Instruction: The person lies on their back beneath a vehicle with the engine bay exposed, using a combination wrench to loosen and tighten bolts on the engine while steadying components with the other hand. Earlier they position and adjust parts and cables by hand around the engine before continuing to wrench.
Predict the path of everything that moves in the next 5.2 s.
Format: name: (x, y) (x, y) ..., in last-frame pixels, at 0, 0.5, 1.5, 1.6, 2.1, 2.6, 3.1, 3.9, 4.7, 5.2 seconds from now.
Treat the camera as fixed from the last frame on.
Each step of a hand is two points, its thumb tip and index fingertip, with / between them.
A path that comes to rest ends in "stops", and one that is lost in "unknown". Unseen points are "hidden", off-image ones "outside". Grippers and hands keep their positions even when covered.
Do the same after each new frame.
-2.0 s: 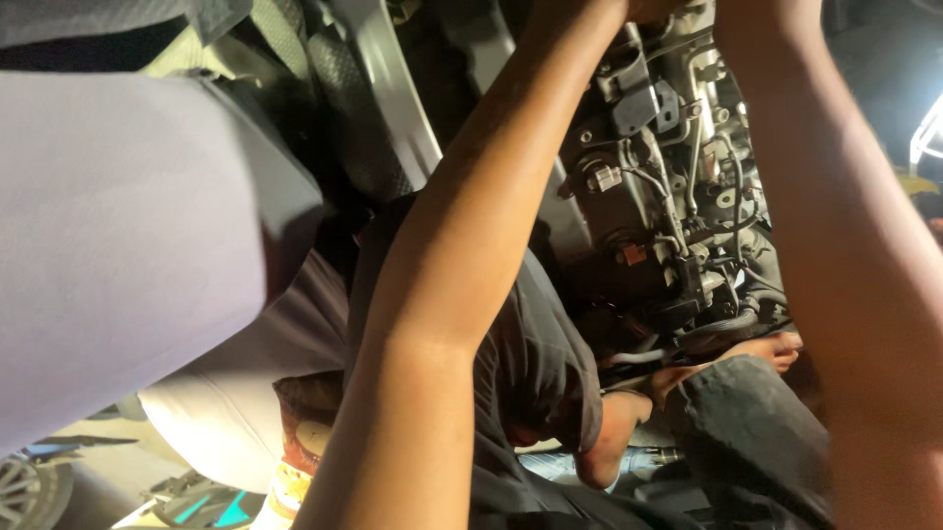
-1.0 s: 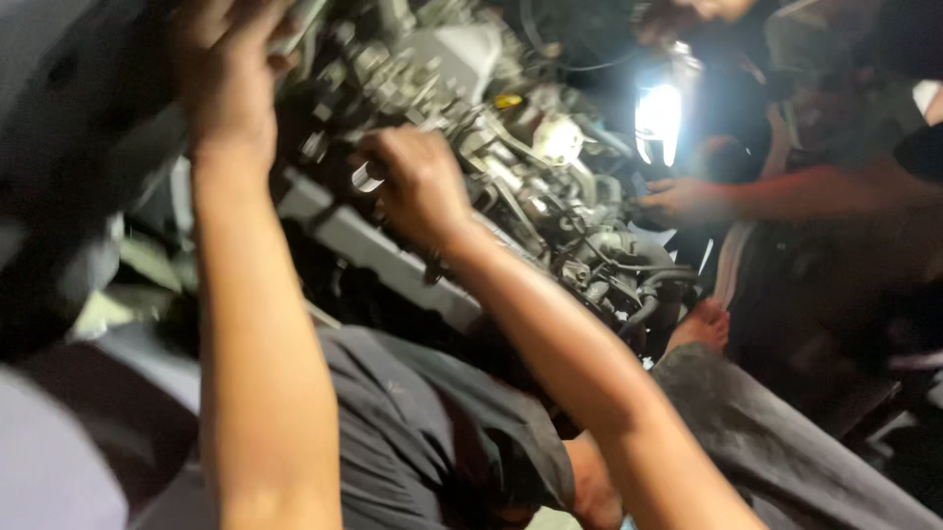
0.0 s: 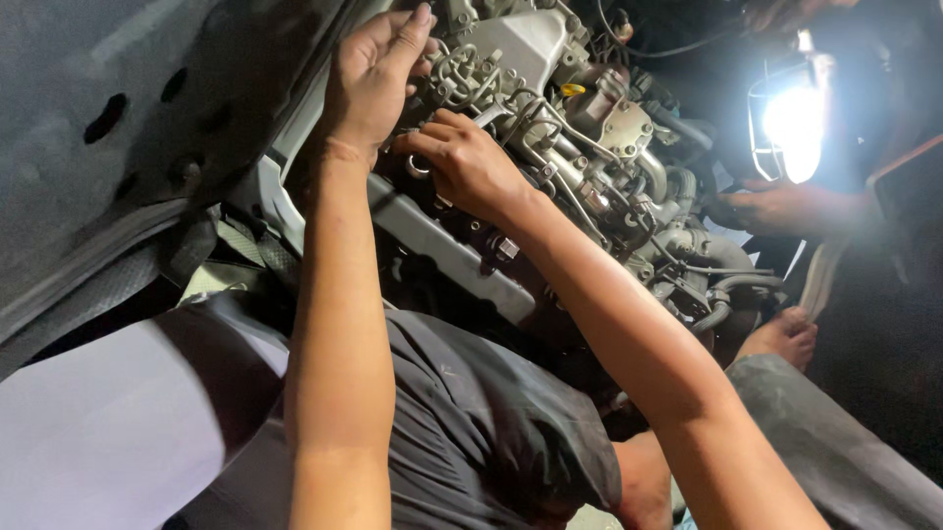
silver combination wrench: (458, 137) (457, 135) (467, 131) (459, 134) (459, 133) (498, 166) (493, 174) (640, 238) (647, 232) (489, 183)
left hand: (421, 20)/(435, 36) (340, 8)/(405, 17) (429, 29)/(479, 18) (389, 26)/outside (421, 38)/outside (542, 126)/(577, 84) (450, 101)/(432, 71) (490, 118)/(514, 82) (492, 122)/(518, 53) (424, 64)/(429, 46)
right hand: (437, 171)/(397, 149) (452, 173)/(440, 149) (451, 160)/(459, 138) (450, 157)/(462, 137) (449, 155)/(460, 137) (476, 177)/(468, 156) (474, 186)/(478, 164) (627, 227)/(619, 221) (647, 212)/(633, 207) (483, 220)/(466, 179)

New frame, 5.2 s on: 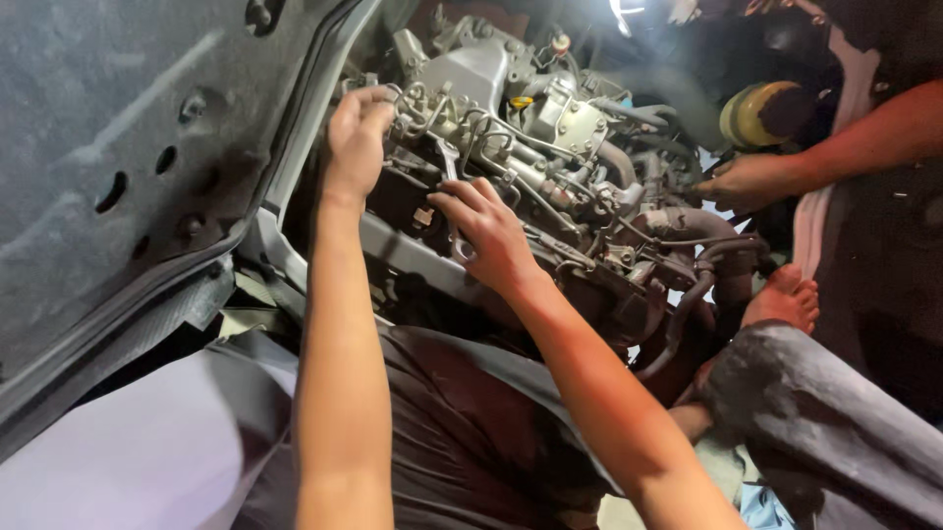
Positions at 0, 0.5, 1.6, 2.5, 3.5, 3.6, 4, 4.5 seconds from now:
silver combination wrench: (455, 197) (439, 177) (448, 166) (444, 163) (447, 167) (447, 168) stops
left hand: (388, 107)/(391, 91) (390, 98)/(369, 81) (413, 112)/(392, 91) (428, 105)/(405, 90) (436, 103)/(408, 88) (437, 103)/(408, 89) (426, 102)/(408, 88) (540, 176)/(534, 122)
right hand: (458, 232)/(433, 198) (437, 207)/(419, 168) (448, 196)/(427, 155) (446, 198)/(427, 160) (445, 195)/(427, 155) (448, 196)/(427, 156) (454, 180)/(435, 157) (454, 175)/(438, 146)

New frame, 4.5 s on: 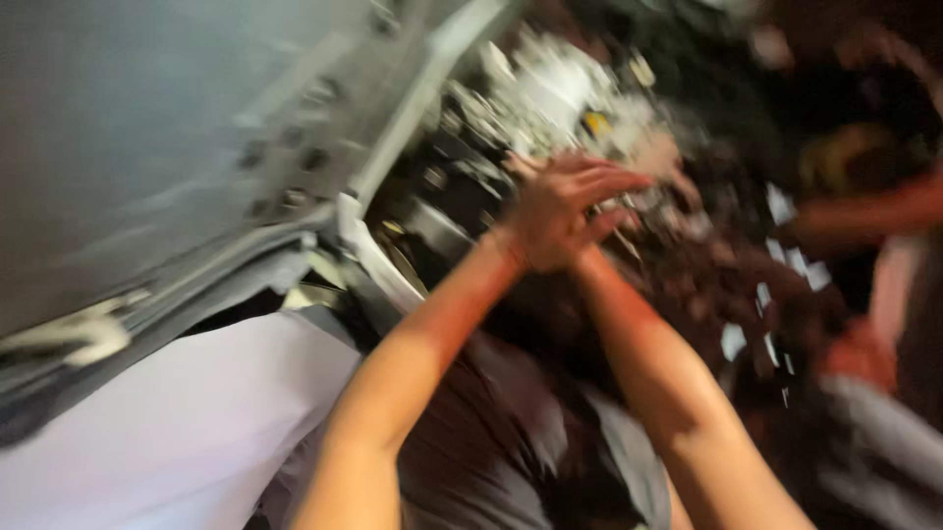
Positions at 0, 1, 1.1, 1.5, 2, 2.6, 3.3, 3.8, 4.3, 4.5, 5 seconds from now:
silver combination wrench: (524, 179) (533, 176) (538, 170) (557, 146) (654, 157) (641, 165) (617, 156) (619, 165) (798, 341) (822, 283) (732, 279)
left hand: (614, 192)/(614, 142) (545, 180)/(539, 128) (606, 187)/(589, 126) (489, 143)/(478, 118) (516, 137)/(537, 105) (523, 134)/(521, 114) (510, 141)/(532, 118) (527, 127)/(540, 101) (536, 127)/(548, 92) (534, 124)/(537, 104) (533, 113)/(529, 99)
right hand: (523, 186)/(513, 157) (532, 181)/(534, 159) (540, 182)/(543, 164) (570, 146)/(573, 147) (689, 154)/(687, 160) (671, 165)/(672, 165) (649, 149)/(650, 150) (594, 17)/outside (793, 267)/(803, 238) (835, 205)/(843, 210) (746, 236)/(769, 225)

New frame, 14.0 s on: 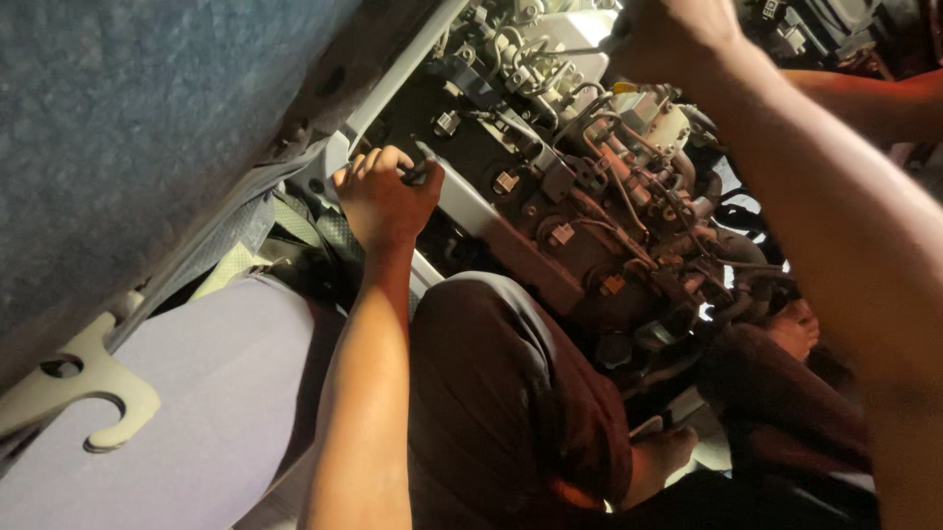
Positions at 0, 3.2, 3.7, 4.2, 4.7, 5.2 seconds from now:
silver combination wrench: (578, 52) hidden hidden hidden hidden (718, 246)
left hand: (430, 159)/(409, 169) (553, 76)/(542, 64) (574, 88)/(556, 46) (492, 77)/(470, 40) (513, 53)/(520, 33) (521, 60)/(515, 33)
right hand: (610, 47)/(621, 35) (542, 49)/(550, 28) (596, 75)/(603, 55) unknown

